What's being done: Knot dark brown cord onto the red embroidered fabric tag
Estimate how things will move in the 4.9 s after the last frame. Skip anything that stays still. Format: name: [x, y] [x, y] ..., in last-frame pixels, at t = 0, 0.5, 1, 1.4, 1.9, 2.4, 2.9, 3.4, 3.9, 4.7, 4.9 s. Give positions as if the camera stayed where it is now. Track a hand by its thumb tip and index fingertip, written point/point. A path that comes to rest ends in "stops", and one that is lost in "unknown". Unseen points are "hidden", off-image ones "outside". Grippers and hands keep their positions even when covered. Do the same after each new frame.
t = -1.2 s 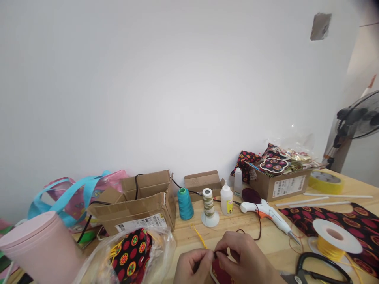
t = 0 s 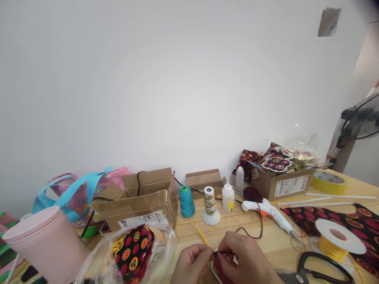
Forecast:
left hand: [215, 247]/[215, 259] [217, 248]/[216, 257] [216, 252]/[217, 246] [214, 249]/[219, 249] [206, 240]/[209, 246] [203, 233]/[214, 242] [214, 246]/[211, 244] [212, 246]/[212, 258] [212, 244]/[209, 258] stops
right hand: [226, 253]/[220, 258] [226, 254]/[222, 260] [224, 254]/[218, 258] [221, 251]/[216, 255] [218, 264]/[223, 277] [225, 253]/[221, 263] [225, 249]/[222, 259] [224, 251]/[219, 249] [224, 262]/[219, 268] [222, 275]/[228, 282] [222, 254]/[226, 263]

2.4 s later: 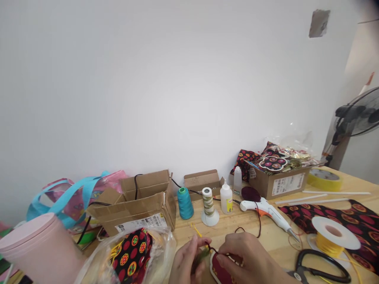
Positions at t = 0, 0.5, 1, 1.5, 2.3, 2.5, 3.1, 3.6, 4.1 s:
dark brown cord: [212, 249] [214, 253] [214, 249] [212, 250] [211, 256] [211, 252] [211, 256] [212, 252] [213, 258]
left hand: [201, 235]/[212, 243] [212, 248]/[210, 246] [210, 248]/[211, 260] [209, 246]/[208, 260] [210, 249]/[206, 264] [208, 247]/[205, 262] [210, 253]/[210, 257] [209, 252]/[215, 254] [211, 253]/[217, 259]
right hand: [223, 254]/[220, 265] [223, 251]/[220, 261] [222, 253]/[217, 250] [223, 263]/[218, 270] [220, 277]/[227, 283] [220, 255]/[224, 265] [212, 257]/[210, 259] [213, 247]/[214, 253] [218, 263]/[205, 255]

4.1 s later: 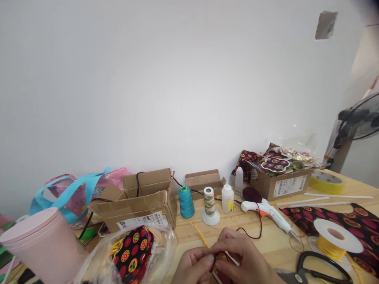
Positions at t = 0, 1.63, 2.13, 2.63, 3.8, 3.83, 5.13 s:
right hand: [220, 262]/[206, 254] [217, 248]/[212, 254] [217, 253]/[218, 260] [214, 250]/[220, 260] [215, 260]/[213, 254] [215, 263]/[212, 252] [217, 248]/[222, 256]

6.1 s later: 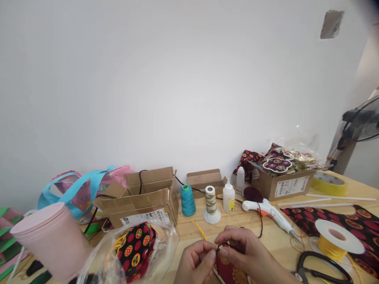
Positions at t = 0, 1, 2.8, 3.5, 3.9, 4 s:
dark brown cord: [219, 248] [219, 247] [246, 232] [213, 249] stops
left hand: [217, 247]/[218, 255] [217, 248]/[220, 245] unknown
right hand: [218, 249]/[213, 248] [218, 246]/[218, 253] [215, 264]/[219, 267] [219, 257]/[216, 260] [220, 263]/[214, 263] [219, 252]/[216, 259]

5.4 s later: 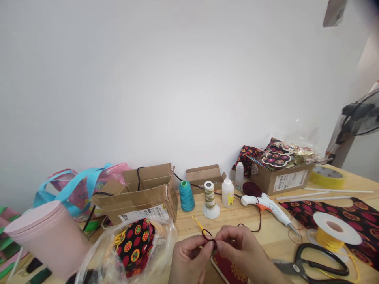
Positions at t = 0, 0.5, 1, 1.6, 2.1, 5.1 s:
black-handled scissors: [306, 266] [306, 266] [306, 266] [306, 266] [306, 266] [241, 264]
left hand: [215, 239]/[215, 243] [212, 237]/[216, 243] [208, 236]/[209, 250] [219, 248]/[219, 247] [214, 260]/[221, 258] [205, 231]/[212, 229]
right hand: [213, 242]/[215, 248] [223, 247]/[223, 250] [224, 267]/[220, 275] [227, 250]/[224, 256] [226, 261]/[226, 260] [254, 283]/[236, 249]

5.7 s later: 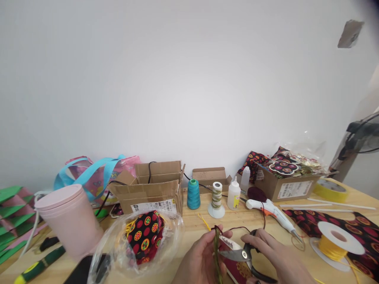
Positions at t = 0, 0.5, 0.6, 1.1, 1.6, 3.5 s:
olive-edged fabric tag: [217, 256] [218, 258] [219, 260] [220, 264] [219, 269] [214, 258]
left hand: [214, 228]/[221, 225] [216, 230]/[225, 229] [217, 233]/[225, 232] [220, 242]/[228, 242] [221, 241]/[235, 247] [211, 231]/[211, 233]
right hand: [256, 272]/[241, 242] [257, 269]/[240, 239] [258, 266]/[240, 238] [254, 280]/[238, 244] [254, 275]/[236, 248] unknown

